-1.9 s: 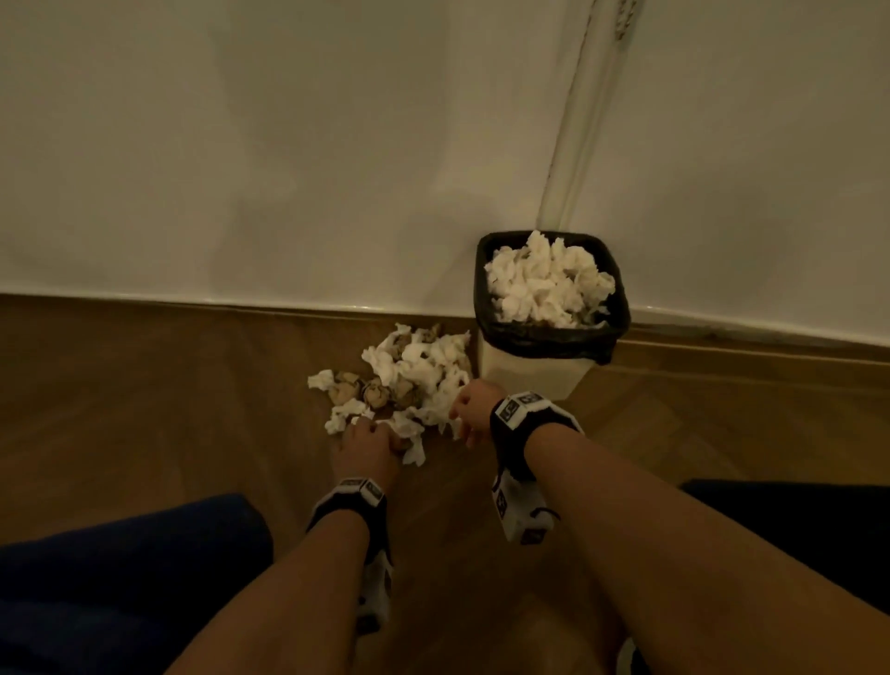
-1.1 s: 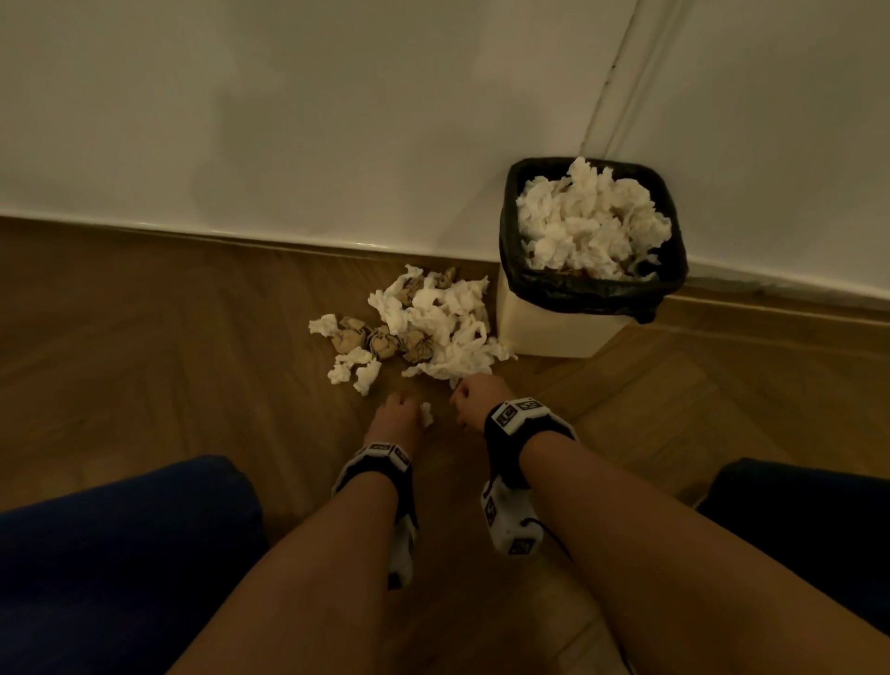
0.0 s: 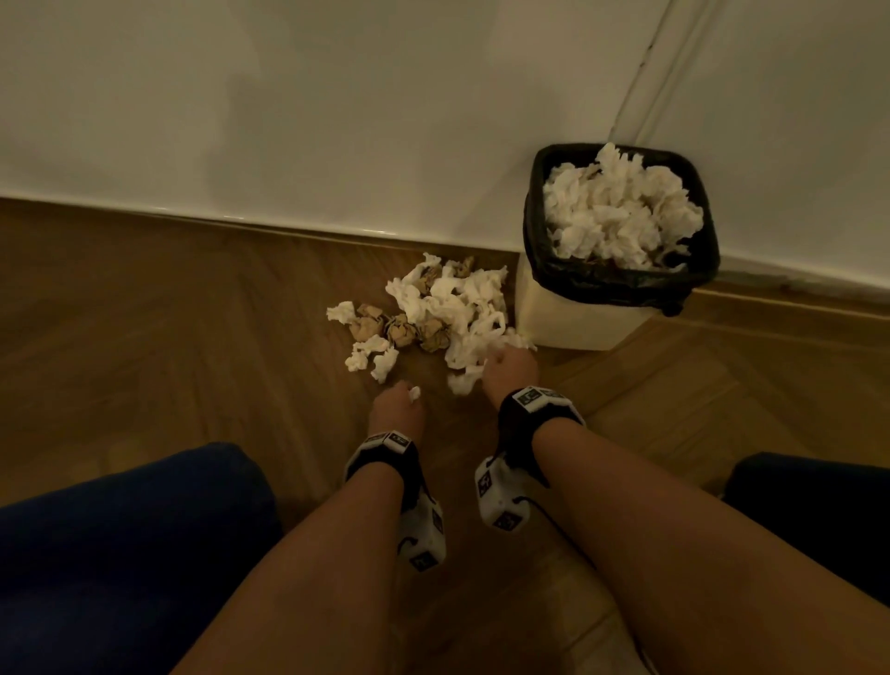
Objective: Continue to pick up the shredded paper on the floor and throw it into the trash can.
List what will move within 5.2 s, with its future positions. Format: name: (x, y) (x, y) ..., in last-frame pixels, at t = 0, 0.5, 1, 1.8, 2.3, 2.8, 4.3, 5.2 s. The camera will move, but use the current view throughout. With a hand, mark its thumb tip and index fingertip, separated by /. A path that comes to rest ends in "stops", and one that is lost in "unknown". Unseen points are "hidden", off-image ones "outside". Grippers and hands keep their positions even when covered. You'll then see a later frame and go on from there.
twisted white paper scrap: (414, 394) (429, 387) (438, 373) hidden hidden hidden hidden hidden
white paper scrap: (463, 380) (544, 389) (565, 376) hidden hidden hidden hidden hidden
left hand: (412, 391)/(410, 402) (424, 389)/(425, 385) (432, 393)/(432, 367) (543, 220)/(522, 200) (654, 40)/(671, 59) (615, 123)/(640, 155) (395, 373)/(393, 340) (401, 391)/(398, 360)
right hand: (500, 349)/(495, 355) (536, 370)/(540, 377) (556, 385)/(546, 382) (721, 177)/(746, 179) outside/(819, 54) (741, 135)/(715, 161) (460, 362)/(452, 367) (431, 364)/(427, 332)

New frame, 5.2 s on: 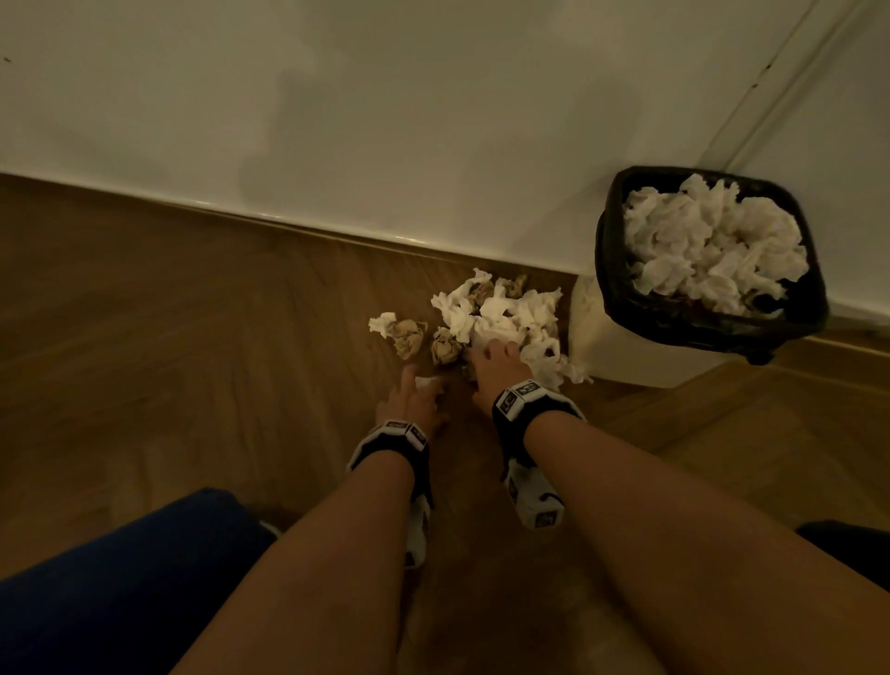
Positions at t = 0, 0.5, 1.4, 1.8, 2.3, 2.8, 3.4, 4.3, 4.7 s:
curled white paper wad: (424, 383) (459, 346) (565, 235) (753, 219) hidden hidden hidden hidden hidden
brown paper ball: (470, 370) hidden hidden (850, 264) hidden hidden (765, 302) stops
crumpled tan paper wad: (407, 337) (407, 337) (407, 337) (407, 337) (407, 337) (407, 337) (407, 337) (392, 349) (394, 350)
left hand: (443, 414)/(441, 380) (424, 396)/(427, 389) (572, 247)/(569, 234) (766, 244)/(754, 212) (713, 302)/(698, 293) (587, 226)/(615, 221) (404, 374)/(386, 342) (398, 358)/(386, 341) (400, 360)/(388, 343)
right hand: (476, 387)/(473, 353) (468, 403)/(461, 386) (630, 272)/(645, 317) (872, 272)/(865, 235) (724, 300)/(715, 287) (713, 251)/(707, 256) (507, 363)/(493, 349) (437, 369)/(416, 343) (447, 399)/(432, 374)

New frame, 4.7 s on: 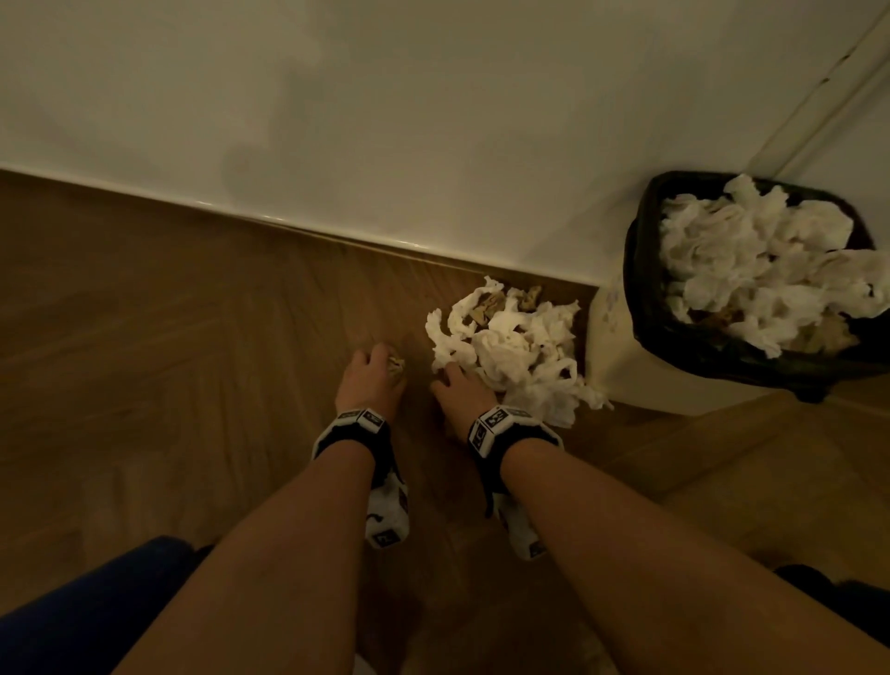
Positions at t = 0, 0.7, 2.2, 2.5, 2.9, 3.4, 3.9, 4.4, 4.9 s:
crumpled tan paper wad: (396, 365) (388, 375) hidden (628, 240) hidden hidden hidden hidden (732, 295)
left hand: (402, 376)/(390, 357) (398, 380)/(381, 367) (483, 336)/(456, 387) (669, 215)/(623, 273) (797, 198)/(776, 185) (731, 300)/(711, 280) (718, 313)/(700, 304) (701, 246)/(721, 238) (529, 387)/(531, 379)
right hand: (452, 420)/(437, 392) (444, 380)/(444, 364) (509, 353)/(537, 393) (739, 223)/(773, 297) (864, 266)/(875, 237) (796, 295)/(792, 280) (750, 312)/(739, 295) (827, 249)/(806, 244) (597, 382)/(606, 407)

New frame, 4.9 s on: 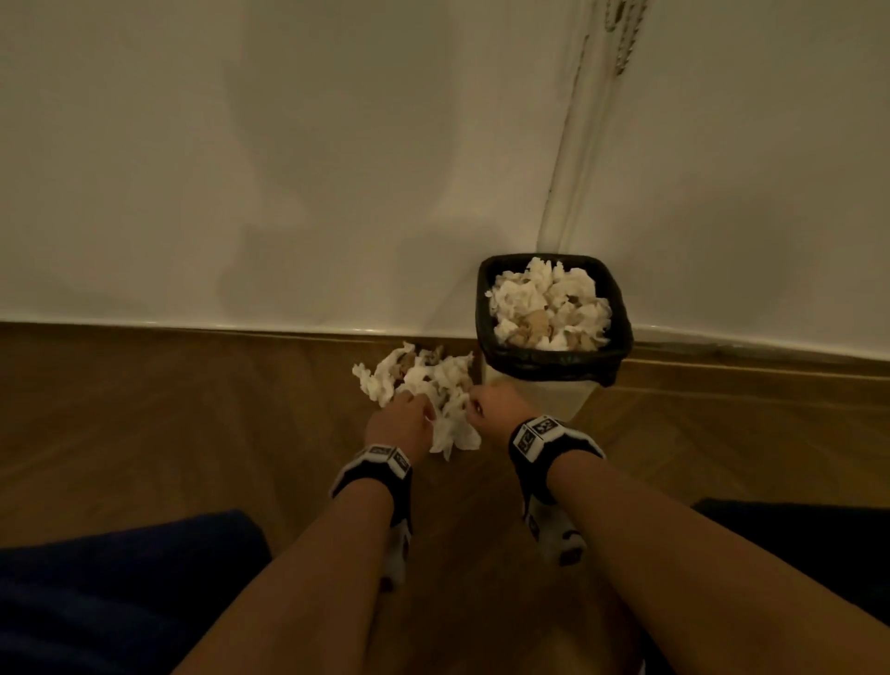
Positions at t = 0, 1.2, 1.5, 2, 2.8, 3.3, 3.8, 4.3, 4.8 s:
large white tissue: (456, 431) (468, 423) (467, 438) (452, 442) (484, 478) (507, 446) (529, 379) (607, 222) (598, 262)
crumpled white paper piece: (427, 408) (389, 449) (393, 449) hidden hidden hidden hidden (529, 230) (545, 217)
left hand: (426, 414)/(429, 409) (399, 462)/(404, 451) (401, 466)/(409, 451) (401, 465)/(409, 447) (406, 444)/(408, 439) (432, 422)/(426, 464) (439, 388)/(444, 373) (517, 234)/(533, 224) (562, 220)/(547, 210)
right hand: (466, 399)/(477, 415) (454, 440)/(445, 423) (456, 450)/(452, 439) (446, 438)/(466, 434) (476, 420)/(475, 443) (502, 429)/(491, 442) (514, 357)/(509, 360) (605, 191)/(593, 200) (587, 222)/(585, 227)

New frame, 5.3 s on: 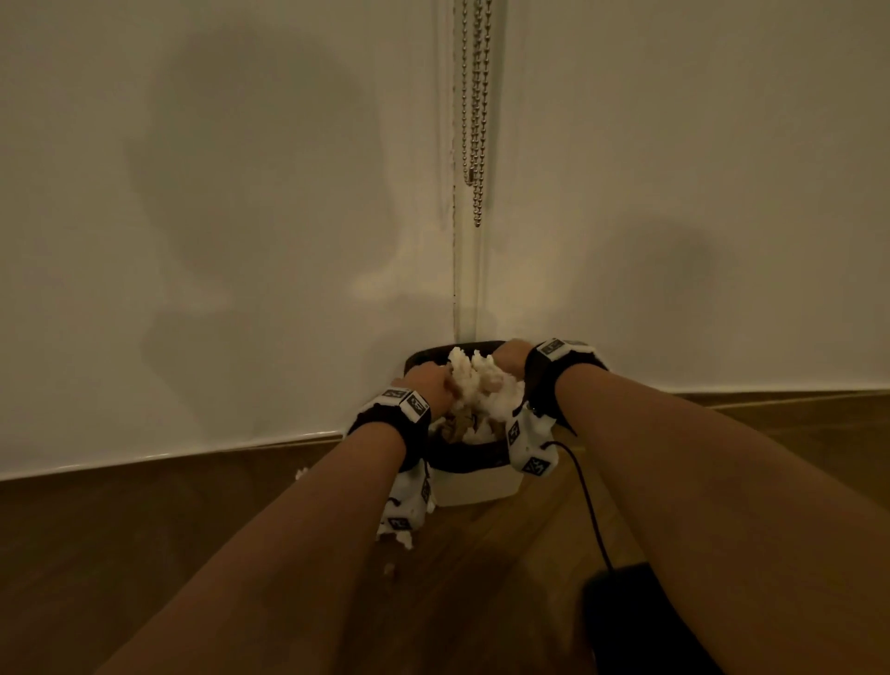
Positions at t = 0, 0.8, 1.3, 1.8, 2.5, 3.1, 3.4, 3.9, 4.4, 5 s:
large white tissue: (503, 390) (509, 402) (512, 410) stops
short white paper strip: hidden (403, 536) (403, 536) (403, 536) (392, 544) (383, 552) (381, 566) (363, 555) hidden hidden
left hand: (451, 383)/(455, 382) (340, 459)/(351, 457) (361, 567)/(362, 545) (393, 584)/(397, 567) (369, 564)/(370, 549) (366, 551)/(359, 535) (384, 570)/(370, 558) (360, 559)/(360, 563) (374, 523)/(364, 567) (403, 333)/(412, 345)
right hand: (498, 355)/(499, 362) (382, 364)/(386, 394) (402, 522)/(411, 512) (406, 533)/(402, 503) (384, 542)/(394, 510) (430, 537)/(412, 545) (415, 526)/(423, 550) (393, 575)/(406, 573) (389, 530)/(419, 565) (451, 318)/(472, 361)

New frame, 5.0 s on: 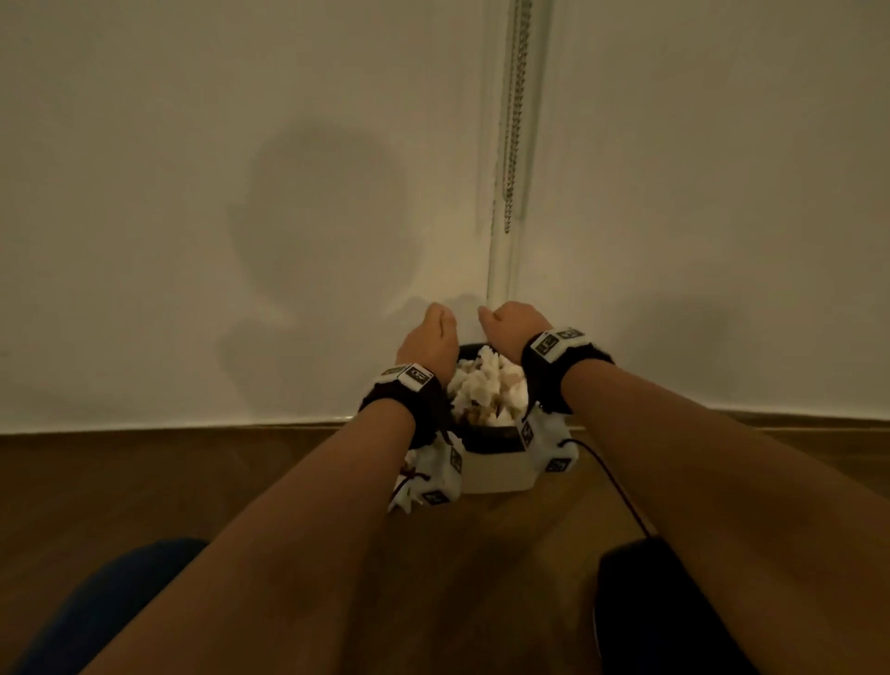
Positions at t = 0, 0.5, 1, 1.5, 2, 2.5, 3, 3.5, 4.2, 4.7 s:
crumpled white tissue: (391, 489) (391, 489) (391, 489) (391, 489) (391, 489) (395, 481) (382, 501) (383, 522) (361, 540) (340, 527)
left hand: (443, 316)/(449, 328) (457, 349)/(453, 318) (468, 339)/(464, 345) (374, 352)/(386, 346) (370, 448)/(380, 446) (404, 501)/(405, 482) (395, 528)/(386, 525) (365, 527)/(362, 521) (328, 525)/(321, 510) (345, 531)/(342, 512)
right hand: (483, 307)/(499, 343) (512, 343)/(516, 341) (510, 333)/(510, 342) (488, 302)/(476, 325) (395, 395)/(401, 416) (430, 495)/(431, 504) (421, 495)/(418, 487) (411, 514)/(399, 484) (398, 512)/(404, 501) (395, 521)/(396, 525)

